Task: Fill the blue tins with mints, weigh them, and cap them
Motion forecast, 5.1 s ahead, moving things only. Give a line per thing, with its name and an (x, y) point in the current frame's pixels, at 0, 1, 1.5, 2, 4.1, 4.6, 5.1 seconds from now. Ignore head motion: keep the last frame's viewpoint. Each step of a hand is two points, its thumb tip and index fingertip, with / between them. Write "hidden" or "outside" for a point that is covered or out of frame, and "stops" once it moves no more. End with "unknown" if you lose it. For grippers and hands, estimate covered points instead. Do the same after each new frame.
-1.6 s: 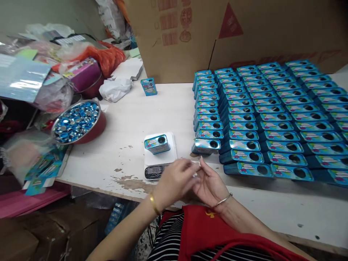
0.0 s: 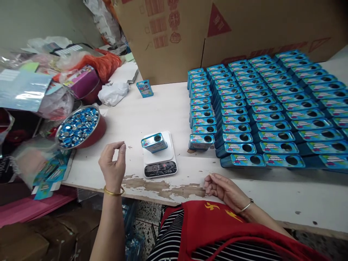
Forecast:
blue mint tin: (154, 143) (199, 155) (201, 150) stops
blue mint tin: (145, 88) (145, 88) (143, 82) (149, 106) (153, 145) stops
left hand: (125, 146)/(125, 145) (199, 164)/(203, 150) (147, 86)/(143, 79) (150, 106)/(148, 107) (136, 171)/(133, 166) (137, 177)/(135, 172) (137, 178)/(136, 173)

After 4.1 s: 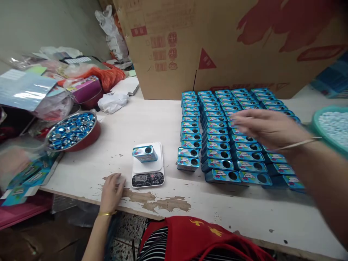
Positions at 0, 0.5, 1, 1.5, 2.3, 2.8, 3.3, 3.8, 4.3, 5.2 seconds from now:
blue mint tin: (145, 154) (145, 154) (145, 154) (145, 154) (145, 154) (145, 154) (154, 168) (146, 154) stops
handful of white mints: hidden hidden hidden hidden (177, 194) (175, 193) (170, 177) (174, 187) (182, 194) hidden
left hand: (124, 180)/(123, 175) (125, 186)/(123, 181) (125, 187)/(124, 182) (124, 184)/(123, 180) (144, 157)/(144, 159) (144, 162)/(136, 142) (144, 172)/(155, 166) (147, 160)/(143, 152) (119, 160)/(119, 154) (130, 163)/(129, 156)
right hand: (235, 115)/(230, 118) (146, 151)/(145, 152) (145, 147)/(147, 147) (177, 196)/(178, 195) (173, 182)/(169, 189) (171, 181)/(165, 186) (171, 169)/(166, 167) (171, 176)/(167, 178) (177, 186)/(176, 187) (140, 150)/(144, 155)

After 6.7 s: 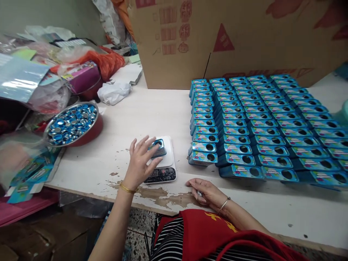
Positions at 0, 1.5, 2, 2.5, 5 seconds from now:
blue mint tin: (155, 149) (198, 168) stops
white digital scale: (160, 161) (154, 159) (114, 121) (111, 109) (111, 109)
metal bowl of blue caps: (74, 124) (74, 124) (74, 124) (74, 124) (68, 147)
left hand: (160, 157)/(161, 145) (177, 178)/(171, 162) (136, 131)/(125, 121) (153, 193)/(144, 179) (83, 161)/(77, 149)

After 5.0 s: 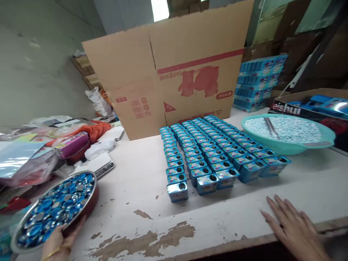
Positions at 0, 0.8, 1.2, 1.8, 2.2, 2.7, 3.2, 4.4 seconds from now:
metal bowl of blue caps: (56, 210) (122, 176) (127, 177) (126, 173) stops
handful of blue caps: hidden hidden hidden (131, 165) (136, 161) (153, 154) (181, 125) (178, 123)
left hand: (70, 221)/(66, 209) (128, 200)/(126, 198) (132, 197)/(131, 199) (123, 203)/(116, 215) (115, 165)/(115, 169) (147, 151)/(149, 150) (164, 123)/(163, 125) (167, 126)/(166, 127)
right hand: (269, 219)/(265, 202) (138, 169)/(135, 158) (119, 180)/(123, 167) (124, 156)/(126, 165) (131, 155)/(129, 162) (145, 146)/(145, 153) (175, 121)/(175, 128) (174, 122)/(175, 121)

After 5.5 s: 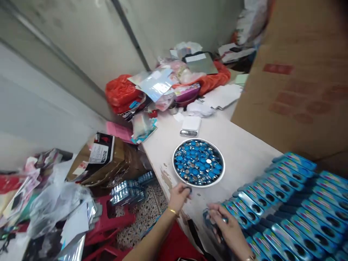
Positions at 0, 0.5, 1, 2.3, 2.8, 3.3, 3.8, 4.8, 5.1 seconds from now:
handful of blue caps: (219, 228) (210, 236) (198, 246) (342, 221) outside outside outside (330, 218) (334, 222)
round blue cap: hidden hidden hidden hidden (319, 171) (316, 167) (314, 165) stops
round blue cap: hidden hidden hidden hidden hidden hidden (323, 193) (307, 172) (307, 172)
round blue cap: hidden hidden hidden hidden hidden hidden hidden (320, 193) (310, 186)

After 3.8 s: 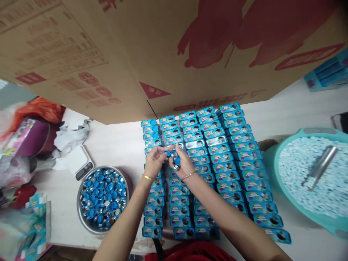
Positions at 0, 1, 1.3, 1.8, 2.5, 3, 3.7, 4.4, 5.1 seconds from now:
handful of blue caps: (175, 159) (174, 175) (176, 176) (176, 182) (177, 181) (178, 194) (177, 192) (179, 205) (176, 211)
round blue cap: (168, 154) (159, 142) stops
round blue cap: hidden (164, 159) (162, 155) (159, 149) stops
round blue cap: hidden hidden hidden hidden hidden (174, 185) (166, 175) (160, 167) (160, 167)
left hand: (166, 152)/(164, 152) (165, 159)/(166, 159) (157, 149)/(153, 151) (172, 171)/(173, 166) (159, 164)/(162, 159) (173, 184)/(175, 183) (160, 166)/(156, 168) (160, 174)/(155, 176) (164, 192)/(165, 190)
right hand: (176, 143)/(171, 146) (169, 154)/(166, 165) (172, 158)/(165, 161) (170, 160)/(167, 175) (172, 168)/(170, 171) (173, 173)/(170, 185) (173, 178)/(169, 173) (172, 193)/(169, 192) (171, 195)/(171, 196)

